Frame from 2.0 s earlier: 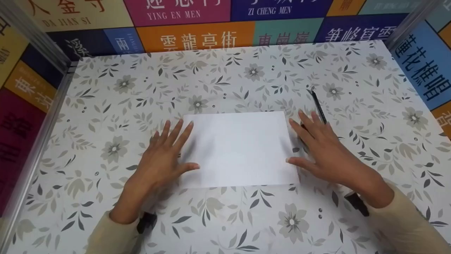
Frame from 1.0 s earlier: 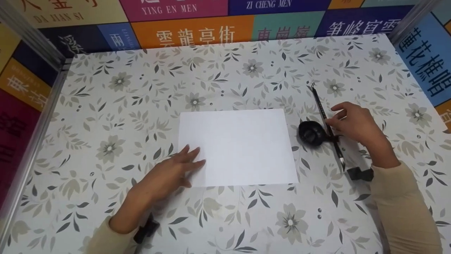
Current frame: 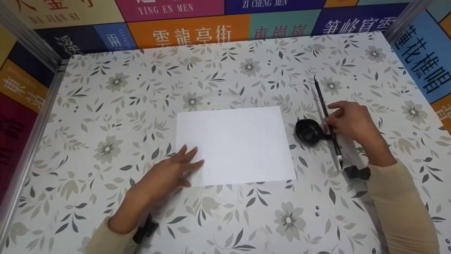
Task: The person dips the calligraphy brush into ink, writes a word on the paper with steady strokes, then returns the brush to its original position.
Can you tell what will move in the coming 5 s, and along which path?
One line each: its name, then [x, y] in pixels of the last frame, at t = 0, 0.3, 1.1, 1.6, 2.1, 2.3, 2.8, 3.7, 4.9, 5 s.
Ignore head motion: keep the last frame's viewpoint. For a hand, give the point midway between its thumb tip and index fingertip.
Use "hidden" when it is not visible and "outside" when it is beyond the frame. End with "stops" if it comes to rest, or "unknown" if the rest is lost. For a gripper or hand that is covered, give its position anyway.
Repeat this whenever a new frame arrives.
black calligraphy brush: [329, 124] [343, 109] [352, 87] [336, 88] [341, 78] [311, 72] [226, 71] [184, 77] [180, 83] [180, 83]
right hand: [330, 110] [344, 98] [342, 97] [333, 99] [336, 82] [311, 76] [243, 72] [200, 79] [195, 84] [195, 85]

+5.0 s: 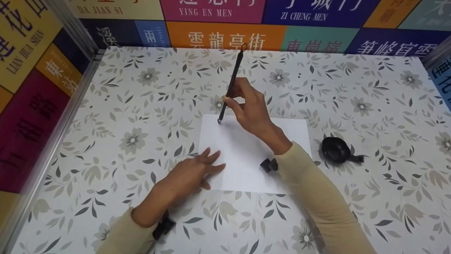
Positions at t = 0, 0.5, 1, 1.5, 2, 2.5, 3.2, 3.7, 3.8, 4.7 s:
black calligraphy brush: [230, 87] [227, 90] [221, 95] [226, 93] [236, 86] [234, 88] [232, 90] [230, 92] stops
right hand: [230, 89] [227, 92] [221, 98] [226, 94] [235, 88] [234, 89] [232, 92] [230, 95] stops

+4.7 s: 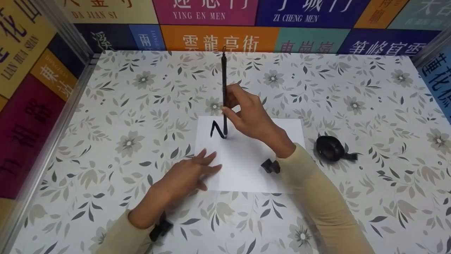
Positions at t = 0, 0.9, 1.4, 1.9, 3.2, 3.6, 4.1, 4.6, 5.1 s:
black calligraphy brush: [225, 97] [230, 92] [234, 87] [237, 84] [251, 89] [250, 90] [248, 91] [247, 92] [247, 95]
right hand: [225, 98] [231, 92] [234, 89] [237, 86] [249, 90] [248, 92] [246, 94] [246, 96] [245, 98]

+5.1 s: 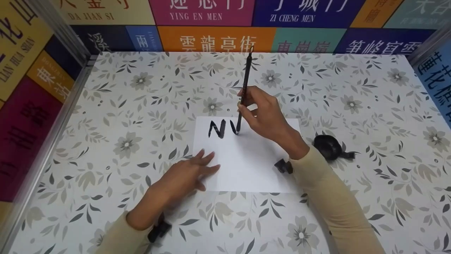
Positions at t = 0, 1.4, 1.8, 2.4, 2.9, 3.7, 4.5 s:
black calligraphy brush: [244, 95] [249, 90] [250, 89] [252, 87] [260, 83] [273, 90] [271, 92]
right hand: [243, 98] [248, 94] [249, 92] [252, 90] [259, 85] [270, 92] [269, 93]

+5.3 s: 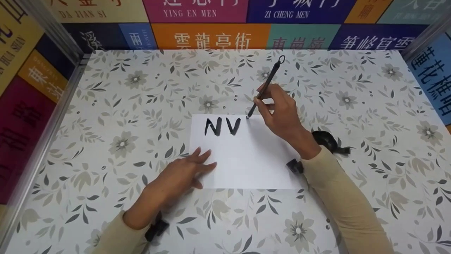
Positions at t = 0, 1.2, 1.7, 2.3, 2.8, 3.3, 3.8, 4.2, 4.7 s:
black calligraphy brush: [264, 90] [256, 97] [273, 84] [270, 87] [267, 89] [270, 88] [276, 82] [275, 84] [274, 85]
right hand: [262, 92] [257, 100] [269, 87] [267, 90] [265, 93] [269, 91] [274, 85] stops

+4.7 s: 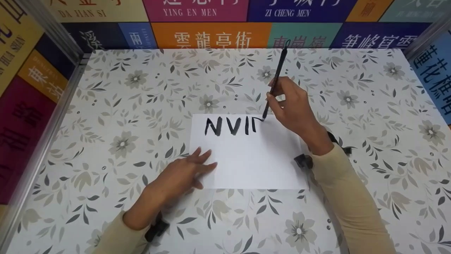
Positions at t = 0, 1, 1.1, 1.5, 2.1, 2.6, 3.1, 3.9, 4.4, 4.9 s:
black calligraphy brush: [274, 85] [260, 96] [259, 97] [274, 88] [295, 86] [290, 88] [288, 89] [284, 93] [298, 85] [301, 84]
right hand: [273, 87] [261, 99] [260, 100] [270, 93] [290, 87] [287, 89] [285, 92] [282, 97] [294, 89] [297, 87]

